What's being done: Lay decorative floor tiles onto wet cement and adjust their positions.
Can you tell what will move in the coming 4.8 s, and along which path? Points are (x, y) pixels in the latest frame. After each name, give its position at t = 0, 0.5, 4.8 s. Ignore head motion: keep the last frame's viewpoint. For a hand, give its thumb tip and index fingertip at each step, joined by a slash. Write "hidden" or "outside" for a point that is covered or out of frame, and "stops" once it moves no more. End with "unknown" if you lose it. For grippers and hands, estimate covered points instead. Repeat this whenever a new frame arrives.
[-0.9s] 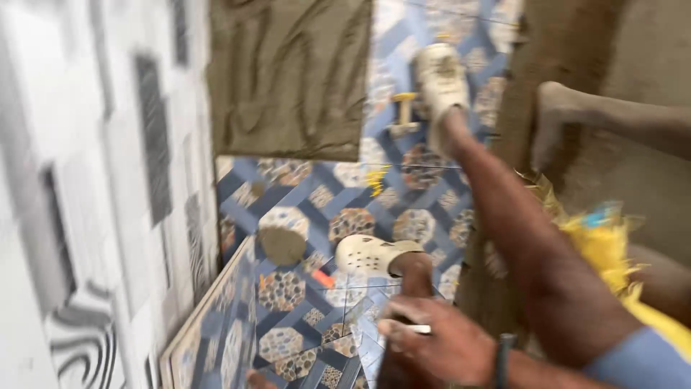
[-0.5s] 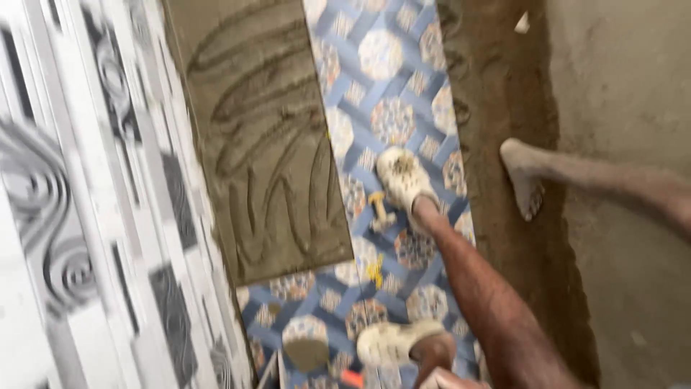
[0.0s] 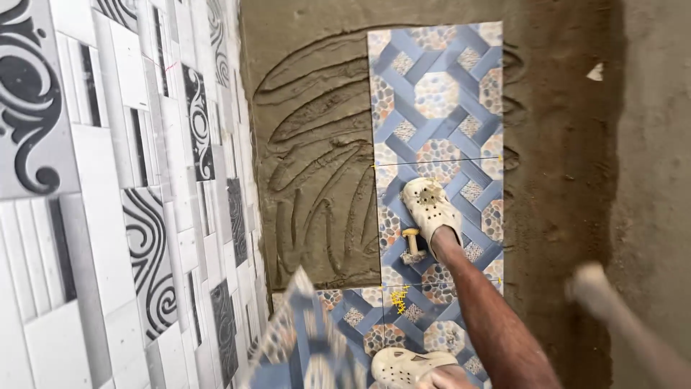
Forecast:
blue pebble-pattern floor tile: (316, 302) (334, 248) hidden
small white marking stick: (424, 309) (431, 234) (429, 173)
right hand: (407, 203)/(411, 194) (415, 228)/(422, 239) (414, 181)/(411, 185)

